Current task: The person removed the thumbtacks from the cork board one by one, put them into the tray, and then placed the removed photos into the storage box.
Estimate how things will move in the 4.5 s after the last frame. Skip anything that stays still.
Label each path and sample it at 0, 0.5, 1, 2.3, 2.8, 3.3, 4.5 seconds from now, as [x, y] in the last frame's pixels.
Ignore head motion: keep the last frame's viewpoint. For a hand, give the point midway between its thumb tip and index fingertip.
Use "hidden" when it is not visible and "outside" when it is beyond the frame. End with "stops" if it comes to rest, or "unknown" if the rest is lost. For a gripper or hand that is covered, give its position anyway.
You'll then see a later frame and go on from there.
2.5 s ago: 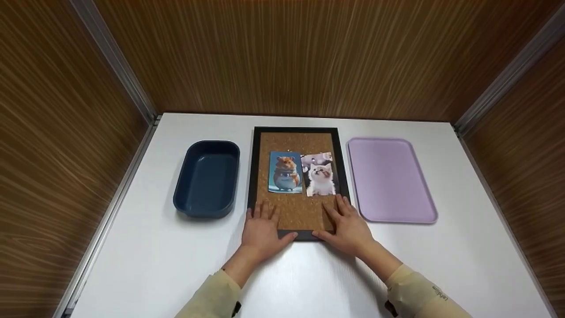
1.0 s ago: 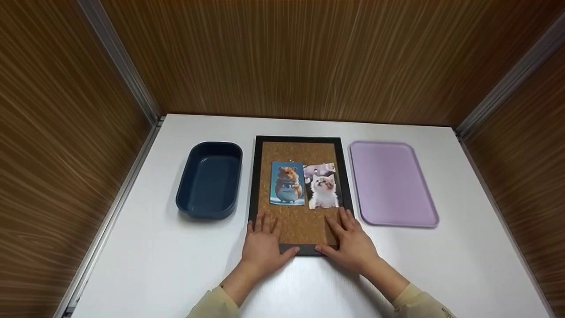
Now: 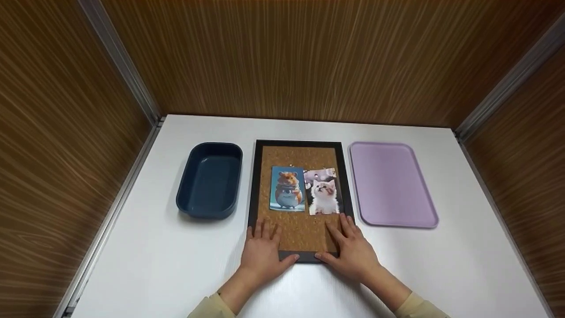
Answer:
left hand: [293, 238] [297, 223] [317, 207] stops

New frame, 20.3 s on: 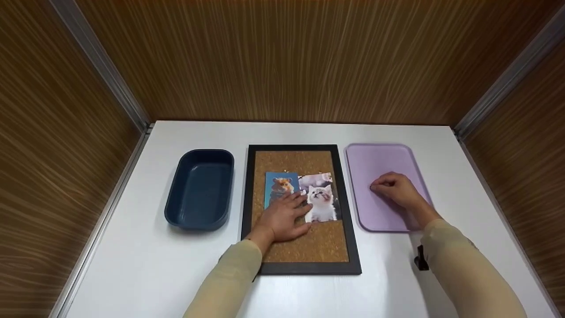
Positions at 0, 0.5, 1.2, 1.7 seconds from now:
right hand: [377, 184] [377, 182] [378, 171] [358, 166]

